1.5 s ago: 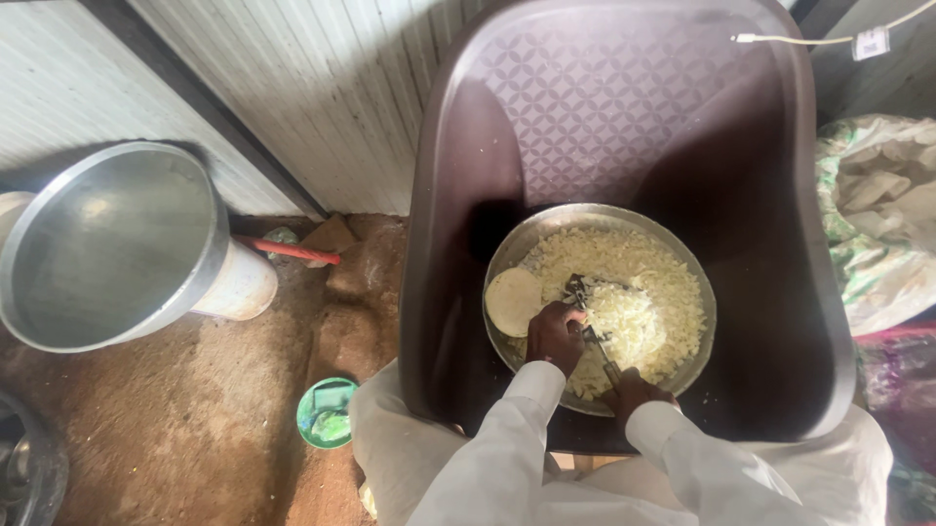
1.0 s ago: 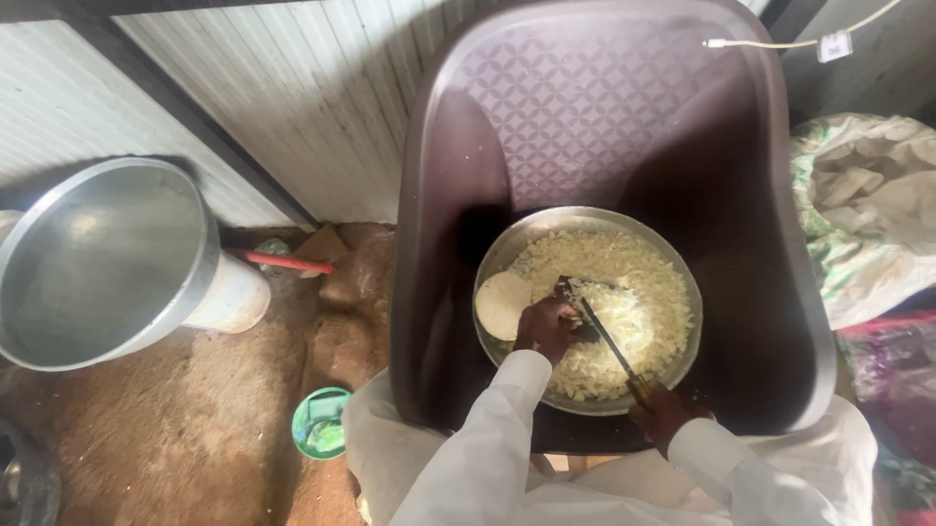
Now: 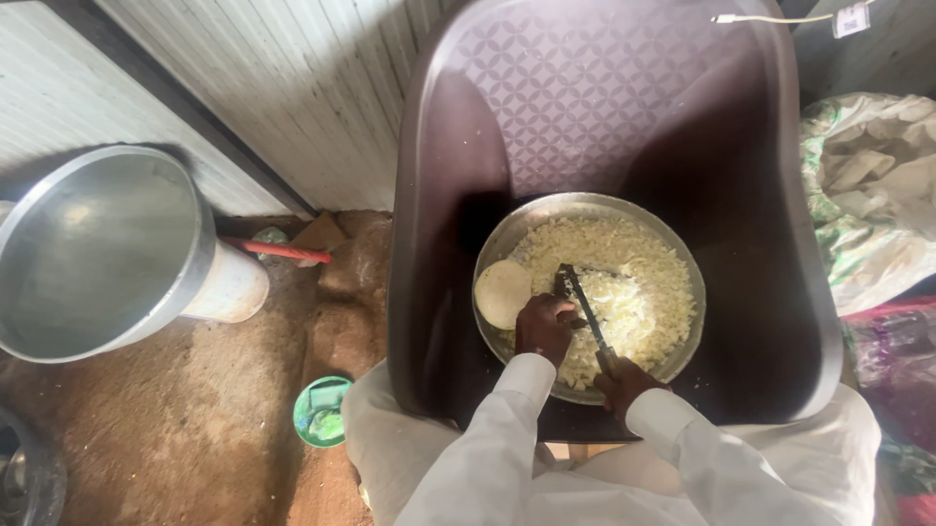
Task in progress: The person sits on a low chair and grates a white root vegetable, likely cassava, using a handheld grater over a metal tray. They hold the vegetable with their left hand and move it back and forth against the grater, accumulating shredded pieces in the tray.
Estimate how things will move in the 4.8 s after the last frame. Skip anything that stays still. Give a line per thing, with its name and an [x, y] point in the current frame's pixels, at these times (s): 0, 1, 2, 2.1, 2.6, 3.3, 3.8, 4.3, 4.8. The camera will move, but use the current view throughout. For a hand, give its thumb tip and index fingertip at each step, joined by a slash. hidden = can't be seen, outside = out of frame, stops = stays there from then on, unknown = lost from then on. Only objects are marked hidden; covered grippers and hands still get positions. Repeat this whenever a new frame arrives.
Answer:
right hand: [597, 379]/[608, 384] [604, 377]/[610, 383] [590, 374]/[594, 383] [601, 388]/[612, 394] [599, 376]/[612, 380] [608, 381]/[620, 384] [599, 378]/[616, 379] [596, 383]/[616, 379] [615, 385]/[628, 386]

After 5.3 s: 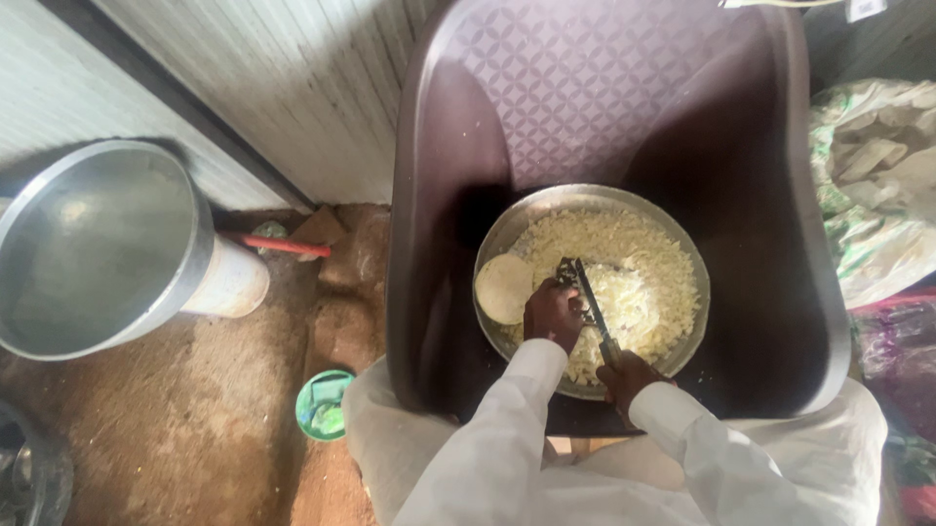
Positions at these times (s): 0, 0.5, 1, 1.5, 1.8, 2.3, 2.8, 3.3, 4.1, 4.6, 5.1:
knife with wooden handle: [601, 324] [601, 340] [598, 330] [604, 334] [597, 336] [604, 345] [691, 356] [700, 376] [675, 364] [627, 323] [626, 337]
left hand: [575, 303]/[576, 295] [574, 303]/[569, 299] [572, 316]/[570, 309] [573, 317]/[566, 307] [571, 306]/[570, 303] [581, 319]/[572, 306] [645, 325]/[609, 256] [663, 330]/[653, 274] [635, 283]/[637, 277] [612, 278]/[614, 242] [628, 273]/[602, 249]
right hand: [599, 368]/[606, 373] [602, 384]/[622, 381] [600, 371]/[612, 373] [608, 380]/[620, 384] [599, 376]/[612, 381] [607, 386]/[625, 381] [692, 422]/[699, 420] [703, 446]/[704, 445] [675, 420]/[675, 420] [619, 363]/[625, 364] [626, 373]/[636, 365]

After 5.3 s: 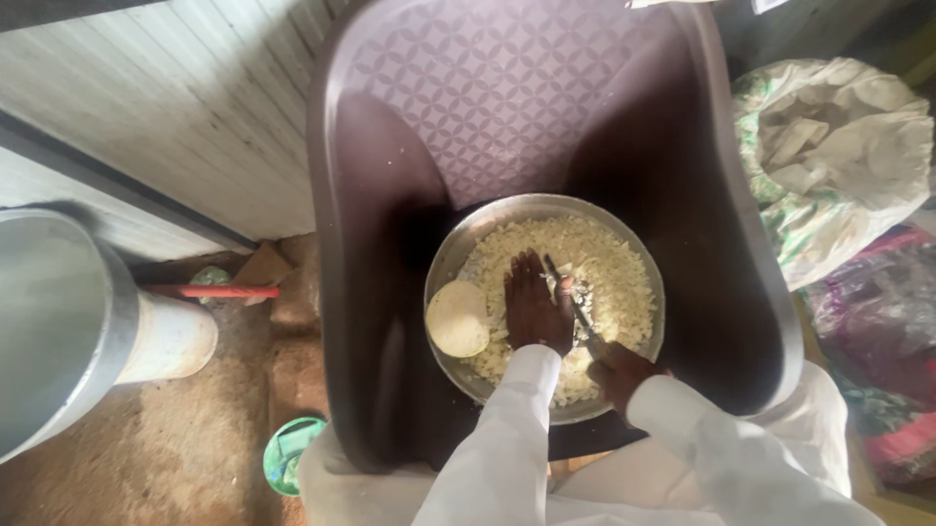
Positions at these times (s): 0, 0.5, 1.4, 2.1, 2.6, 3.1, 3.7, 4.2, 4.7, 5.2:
knife with wooden handle: [581, 319] [577, 324] [578, 333] [560, 357] [560, 362] [558, 364] [671, 391] [622, 349] [567, 331] [574, 334]
left hand: [566, 278]/[529, 252] [569, 277]/[516, 250] [550, 271]/[506, 251] [535, 268]/[498, 251] [530, 266]/[491, 249] [517, 269]/[483, 253] [621, 323]/[593, 280] [561, 290]/[565, 282] [547, 278]/[518, 253] [543, 271]/[505, 251]
right hand: [592, 369]/[600, 368] [589, 371]/[597, 374] [593, 378]/[606, 385] [565, 390]/[577, 385] [569, 394]/[581, 387] [564, 395]/[579, 387] [702, 459]/[700, 432] [633, 408]/[632, 398] [570, 367]/[579, 378] [585, 374]/[596, 386]

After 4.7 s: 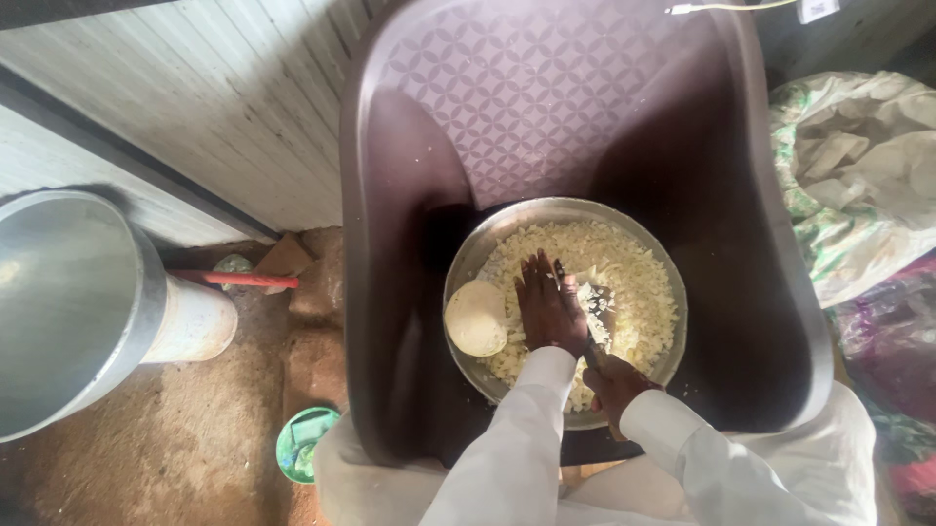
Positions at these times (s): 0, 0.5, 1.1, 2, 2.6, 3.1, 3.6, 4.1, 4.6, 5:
knife with wooden handle: [585, 335] [591, 338] [575, 351] [606, 341] [614, 343] [583, 349] [615, 332] [624, 338] [627, 340] [592, 340]
left hand: [569, 279]/[541, 253] [566, 273]/[528, 250] [552, 268]/[515, 249] [559, 267]/[528, 243] [542, 267]/[551, 237] [479, 273]/[494, 238] [501, 296]/[521, 268] [485, 328]/[514, 306] [462, 396]/[481, 380] [445, 426]/[459, 405]
right hand: [586, 371]/[593, 383] [601, 379]/[611, 392] [577, 381]/[588, 384] [616, 386]/[626, 391] [618, 383]/[630, 376] [597, 395]/[615, 390] [620, 381]/[636, 363] [632, 389]/[645, 385] [634, 391]/[642, 385] [610, 389]/[619, 376]

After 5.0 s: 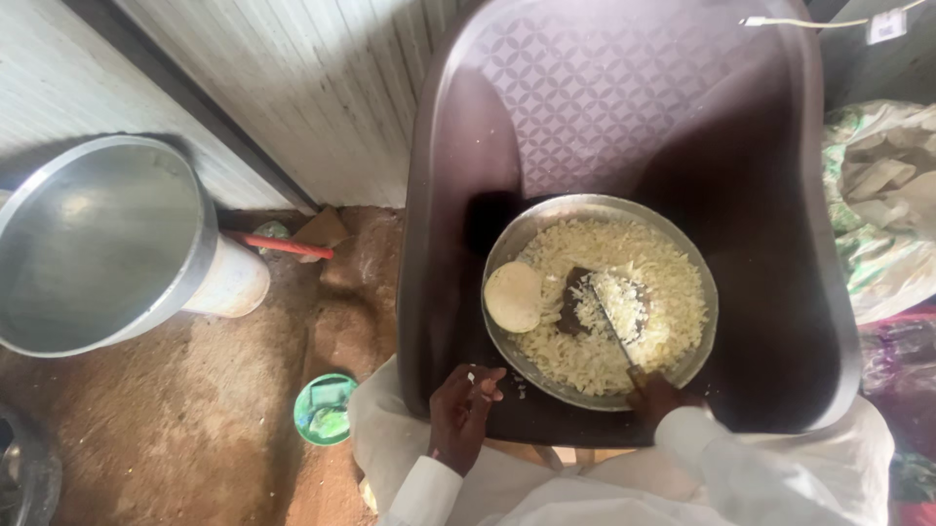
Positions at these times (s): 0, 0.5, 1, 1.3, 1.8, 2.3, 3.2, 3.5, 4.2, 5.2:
knife with wooden handle: [620, 343] [637, 345] [639, 355] [573, 324] [660, 341] [679, 352] [700, 377] [705, 377] stops
left hand: [487, 390]/[501, 374] [473, 399]/[484, 388] [464, 415]/[478, 398] [461, 416]/[473, 403] [474, 411]/[477, 403] [645, 296]/[626, 262] [614, 274]/[610, 266] [630, 297]/[628, 285] [623, 322]/[653, 314] [631, 401]/[602, 341]
right hand: [633, 391]/[642, 382] [644, 394]/[656, 385] [646, 402]/[658, 402] [582, 371]/[594, 379] [659, 381]/[651, 383] [681, 398]/[677, 393] [697, 433]/[689, 431] stops

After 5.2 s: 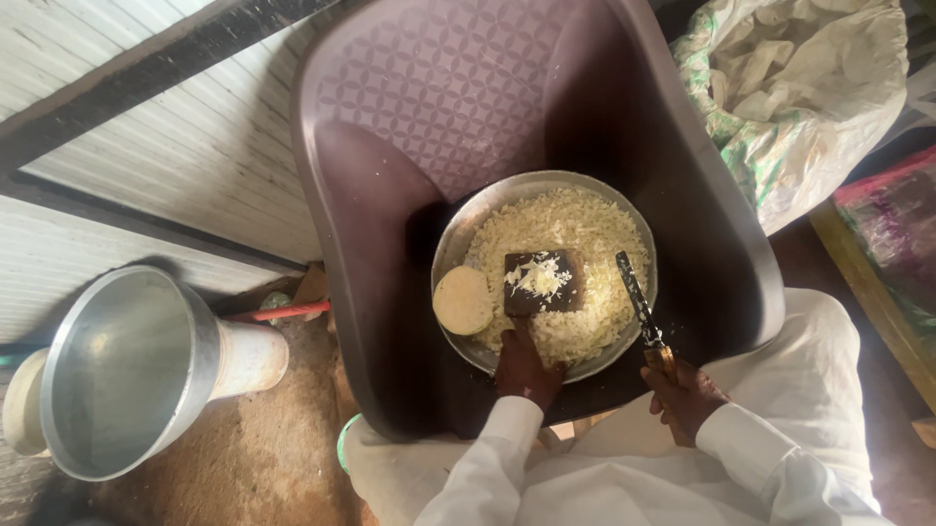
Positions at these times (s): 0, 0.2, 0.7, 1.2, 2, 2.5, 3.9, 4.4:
knife with wooden handle: [645, 319] [653, 320] [662, 319] [666, 324] [660, 324] [661, 316] [652, 324] [636, 316]
left hand: [564, 367]/[523, 319] [563, 360]/[538, 318] [604, 348]/[554, 314] [613, 348]/[595, 303] [650, 309]/[621, 290] [612, 326]/[612, 309] [549, 291]/[558, 261] [534, 295]/[546, 267]

